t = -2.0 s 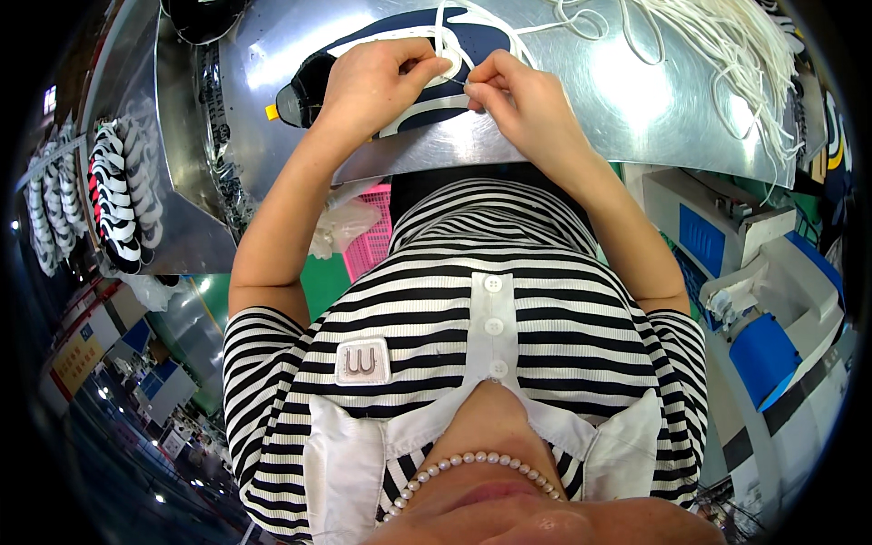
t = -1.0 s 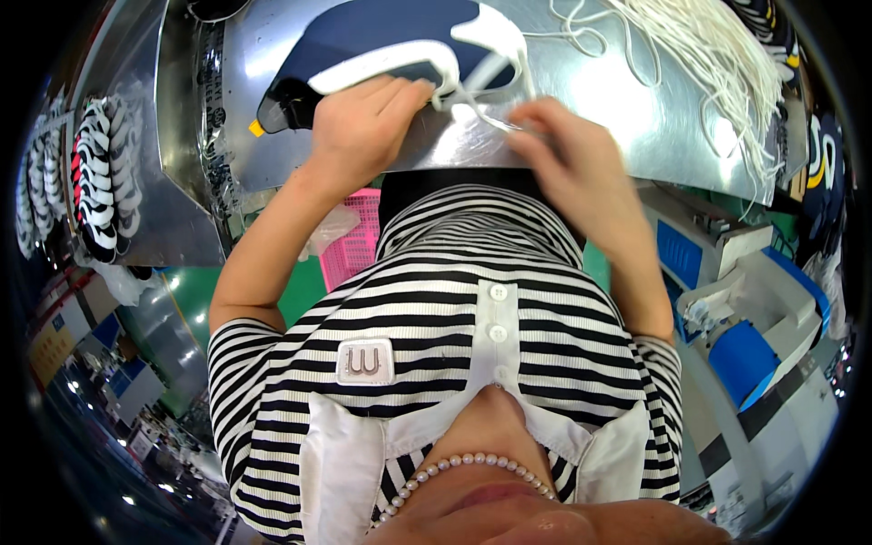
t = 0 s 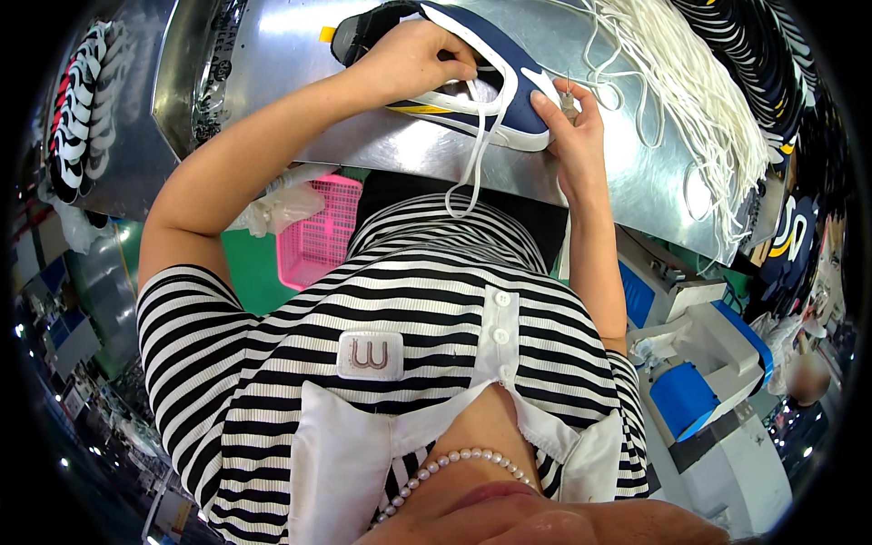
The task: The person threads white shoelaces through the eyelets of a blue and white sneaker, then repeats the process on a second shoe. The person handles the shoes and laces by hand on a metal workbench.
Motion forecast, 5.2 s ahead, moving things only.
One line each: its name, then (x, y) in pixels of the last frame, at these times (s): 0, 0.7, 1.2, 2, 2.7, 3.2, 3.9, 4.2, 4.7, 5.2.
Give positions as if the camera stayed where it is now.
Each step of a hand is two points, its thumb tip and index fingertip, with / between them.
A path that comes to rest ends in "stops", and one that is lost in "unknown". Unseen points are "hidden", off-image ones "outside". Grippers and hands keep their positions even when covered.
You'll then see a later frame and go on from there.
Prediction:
navy and white sneaker upper: (456, 75) (477, 79) (489, 72) (467, 64) (474, 72) (469, 74) (465, 92) (472, 103) (473, 94) (470, 95)
white shoelace: (477, 143) (319, 34) (526, 108) (506, 119) (510, 134) (507, 131) (513, 115) (513, 120) (510, 113) (506, 103)
small lacing hook tool: (568, 104) (605, 124) (608, 131) (532, 87) (531, 82) (530, 78) (537, 53) (548, 88) (512, 137) (517, 129)
left hand: (468, 75)/(466, 70) (140, 36)/(136, 35) (492, 36)/(492, 33) (509, 74)/(485, 82) (503, 97)/(500, 98) (497, 97)/(496, 77) (393, 91)/(390, 80) (474, 132)/(468, 119) (476, 119)/(467, 97) (479, 133)/(477, 117)
right hand: (532, 98)/(552, 87) (575, 110)/(590, 102) (579, 109)/(591, 110) (507, 85)/(532, 65) (517, 94)/(530, 83) (530, 71)/(528, 59) (533, 56)/(541, 51) (554, 82)/(555, 66) (501, 143)/(512, 129) (491, 129)/(510, 119)

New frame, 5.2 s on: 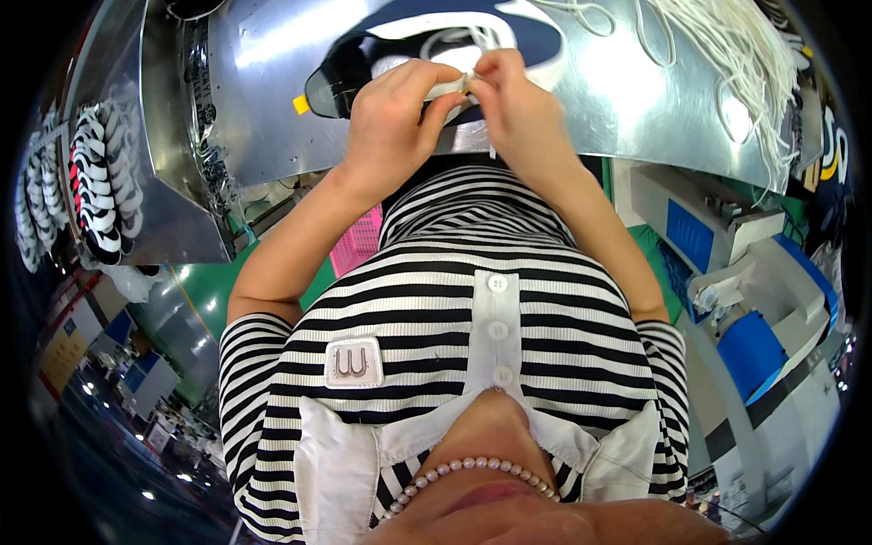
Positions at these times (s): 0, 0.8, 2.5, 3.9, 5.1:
navy and white sneaker upper: (436, 61) (440, 77) (446, 59) outside (431, 27)
white shoelace: (480, 57) (480, 111) (489, 70) (507, 3) (489, 28)
small lacing hook tool: (497, 81) (496, 62) (537, 51) (538, 50) (515, 65)
left hand: (459, 98)/(449, 82) (449, 116)/(443, 106) (437, 49)/(428, 9) (472, 54)/(482, 26) (475, 54)/(451, 35)
right hand: (472, 89)/(490, 73) (471, 61)/(454, 40) (513, 52)/(526, 41) (489, 45)/(490, 39) (508, 58)/(517, 49)

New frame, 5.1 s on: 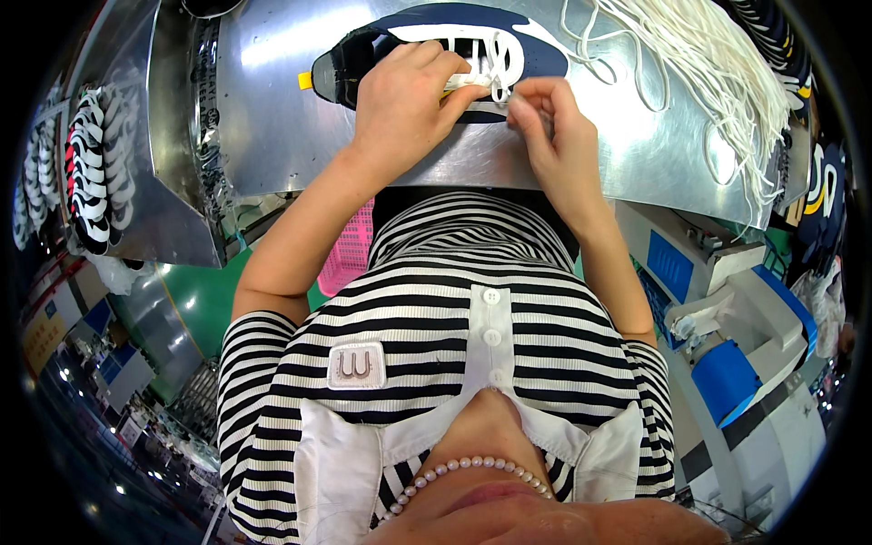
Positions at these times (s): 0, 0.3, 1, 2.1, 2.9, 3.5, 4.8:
navy and white sneaker upper: (443, 61) (446, 63) (434, 95) (447, 85) (430, 100) (432, 99) (443, 110)
white shoelace: (497, 68) (494, 68) (480, 84) (502, 104) (481, 105) (477, 110) (489, 132)
small lacing hook tool: (518, 106) (519, 111) hidden hidden (500, 59) (506, 89) (520, 106)
left hand: (481, 93)/(460, 71) (482, 98)/(462, 74) (468, 113)/(464, 95) (458, 134)/(464, 122) (458, 90)/(425, 56) (454, 96)/(426, 60) (469, 116)/(448, 82)
right hand: (512, 100)/(521, 90) (510, 114)/(521, 110) (473, 93)/(496, 79) unknown

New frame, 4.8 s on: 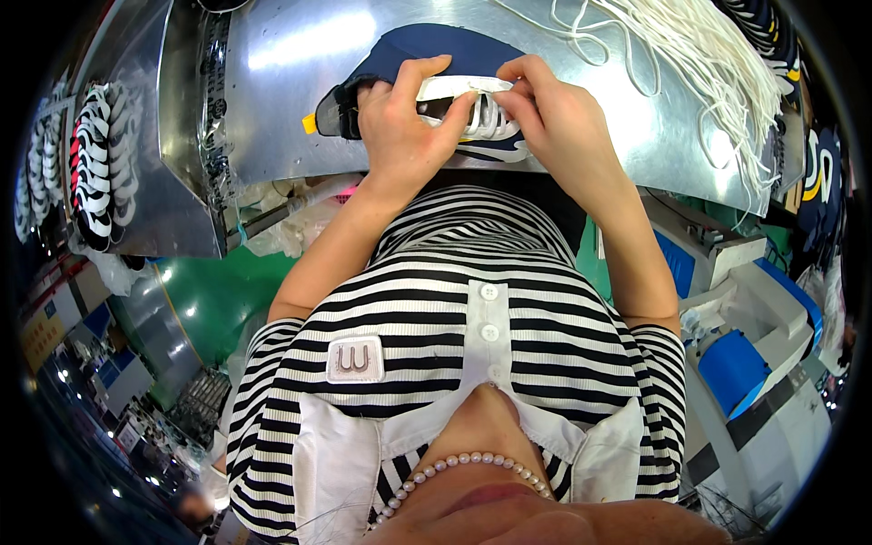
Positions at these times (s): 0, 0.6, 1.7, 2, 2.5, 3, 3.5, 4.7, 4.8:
navy and white sneaker upper: (443, 93) (450, 101) (456, 96) (456, 97) (458, 95) (464, 83) (479, 81) (503, 157) (507, 159)
white shoelace: (486, 112) (485, 125) (495, 113) (495, 114) (497, 110) (496, 94) (497, 84) (510, 185) (515, 185)
small lacing hook tool: (515, 86) hidden (526, 92) (510, 96) (535, 90) (546, 69) (487, 147) hidden hidden
left hand: (468, 99)/(447, 67) (473, 106)/(454, 69) (466, 97)/(452, 63) (471, 101)/(455, 68) (465, 97)/(457, 57) (471, 97)/(467, 56) (468, 53)/(470, 36) (483, 131)/(517, 92) (484, 134)/(519, 95)
right hand: (499, 95)/(510, 82) (487, 88)/(496, 81) (514, 98)/(526, 86) (507, 96)/(520, 82) (537, 92)/(543, 87) (517, 60)/(523, 42) (468, 145)/(461, 140) (564, 154)/(538, 140) (561, 160)/(535, 145)

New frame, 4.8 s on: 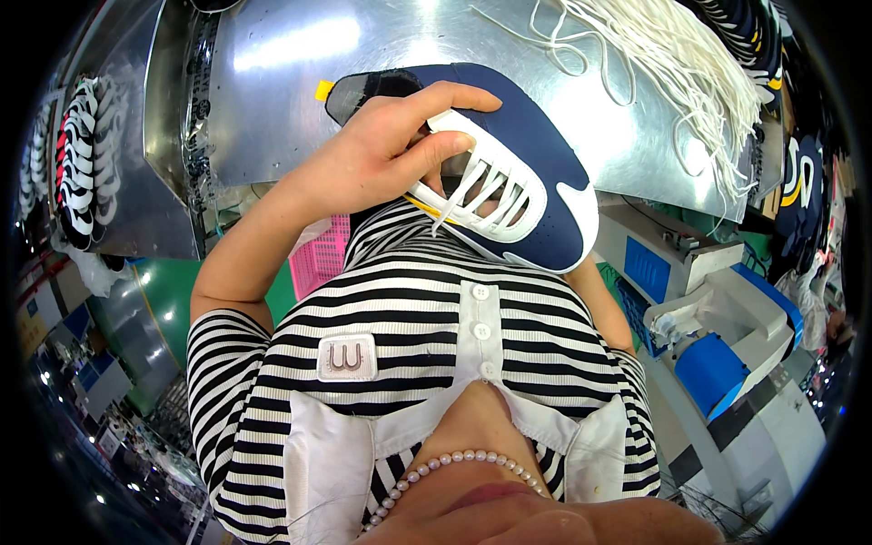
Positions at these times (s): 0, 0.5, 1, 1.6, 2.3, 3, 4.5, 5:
navy and white sneaker upper: (480, 166) (458, 109) (475, 76) (472, 78) (467, 79) (475, 93) (467, 109) (261, 53)
white shoelace: (486, 192) (486, 125) (499, 94) (499, 80) (498, 82) (514, 106) (499, 112) outside
small lacing hook tool: hidden hidden (508, 135) (518, 109) (496, 124) (551, 72) (538, 70) (521, 40)
left hand: (457, 142)/(492, 105) (445, 89)/(455, 60) (469, 64)/(466, 40) (467, 103)/(462, 70) (468, 104)/(457, 83) (475, 137)/(481, 118) (410, 139)/(380, 96) (259, 45)/(297, 11)
right hand: (534, 168)/(509, 153) (564, 160)/(550, 158) (473, 135)/(476, 145) (484, 94)/(480, 97) (491, 126)/(496, 124) (536, 70)/(542, 62) (516, 70)/(520, 75) (503, 39)/(506, 38)

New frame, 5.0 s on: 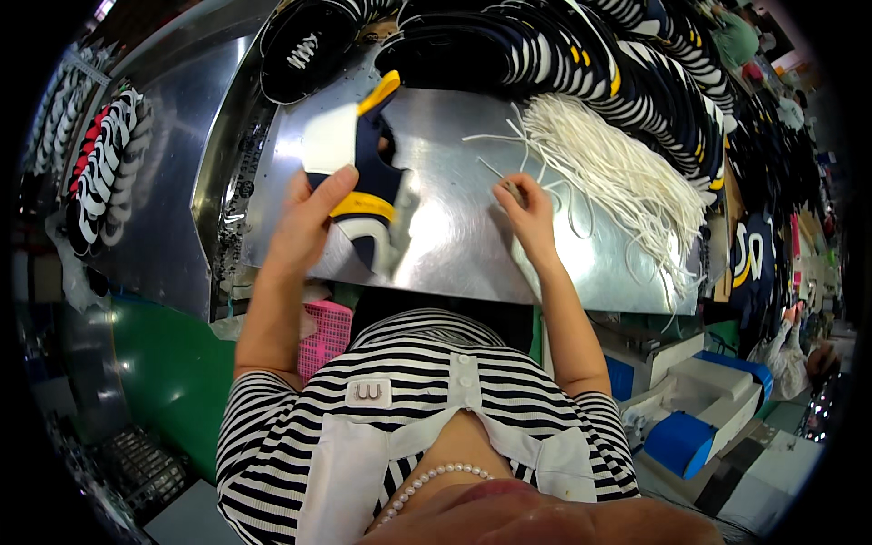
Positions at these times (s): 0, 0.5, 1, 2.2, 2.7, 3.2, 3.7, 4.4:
navy and white sneaker upper: (354, 177) (295, 50) (297, 71) stops
white shoelace: (368, 112) (298, 46) (298, 57) stops
small lacing hook tool: (511, 189) (506, 184) (582, 88) (528, 242) (456, 198) (495, 212) (491, 224) (494, 225)
navy and white sneaker upper: (447, 57) (447, 57) (446, 59) (413, 197) (400, 208) (444, 194) (437, 204) (432, 209)
white shoelace: hidden hidden (538, 111) (494, 288) (453, 262) (477, 253) (480, 247) (466, 260)
left hand: (348, 168)/(371, 147) (363, 45)/(345, 16) (388, 66)/(377, 57) (437, 213)/(432, 191) (439, 178)/(440, 202) (458, 197)/(468, 195) (461, 208)/(463, 204) (450, 220)/(456, 218)
right hand: (498, 188)/(500, 187) (500, 187)/(508, 181) (553, 92)/(558, 80) (509, 239)/(506, 237) (440, 196)/(441, 194) (474, 206)/(472, 208) (487, 225)/(488, 219) (497, 230)/(495, 221)

